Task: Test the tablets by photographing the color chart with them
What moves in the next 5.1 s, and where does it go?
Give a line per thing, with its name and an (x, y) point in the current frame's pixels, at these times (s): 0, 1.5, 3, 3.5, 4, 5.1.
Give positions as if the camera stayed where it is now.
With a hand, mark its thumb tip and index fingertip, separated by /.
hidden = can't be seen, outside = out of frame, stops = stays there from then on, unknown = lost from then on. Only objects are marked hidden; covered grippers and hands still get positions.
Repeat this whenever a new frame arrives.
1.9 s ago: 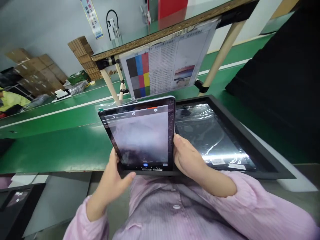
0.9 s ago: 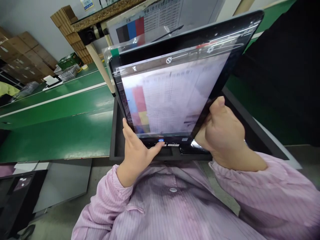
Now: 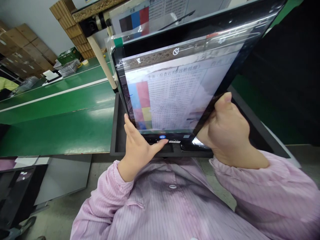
black tablet in clear film: (178, 83) (150, 114) (123, 124) stops
black tablet in clear film: (196, 142) (196, 142) hidden (175, 85) (170, 88) (168, 84)
left hand: (165, 138)/(125, 114) (113, 120)/(111, 111) (160, 139)/(141, 107) (160, 135)/(126, 115) (161, 133)/(127, 116) (159, 132)/(128, 115)
right hand: (223, 88)/(195, 91) (240, 84)/(242, 44) unknown

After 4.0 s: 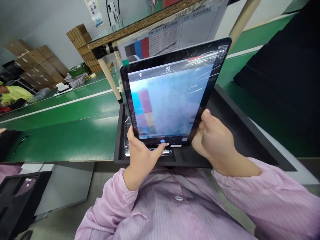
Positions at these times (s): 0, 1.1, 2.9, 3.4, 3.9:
black tablet in clear film: (170, 100) (168, 97) (179, 120) (211, 123) (210, 124)
left hand: (162, 142)/(131, 125) (161, 141)/(132, 124) (139, 133)/(134, 123) (182, 120)/(175, 114) (160, 133)/(162, 122)

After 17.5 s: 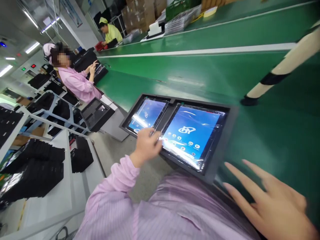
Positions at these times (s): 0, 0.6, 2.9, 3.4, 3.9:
black foam tray with two tablets: (167, 127) (164, 126) outside outside outside
left hand: (162, 142)/(161, 136) (129, 122)/(127, 118) (218, 135)/(205, 140) (215, 137)/(203, 134) (223, 129)/(210, 125)
right hand: (225, 179)/(220, 162) (205, 162)/(196, 152) unknown

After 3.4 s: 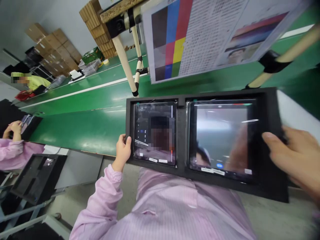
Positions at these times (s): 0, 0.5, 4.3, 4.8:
black foam tray with two tablets: (182, 137) (183, 122) (174, 129) (178, 130)
left hand: (129, 136)/(128, 136) (127, 130)/(126, 129) (148, 158)/(150, 155) (162, 161)/(163, 160)

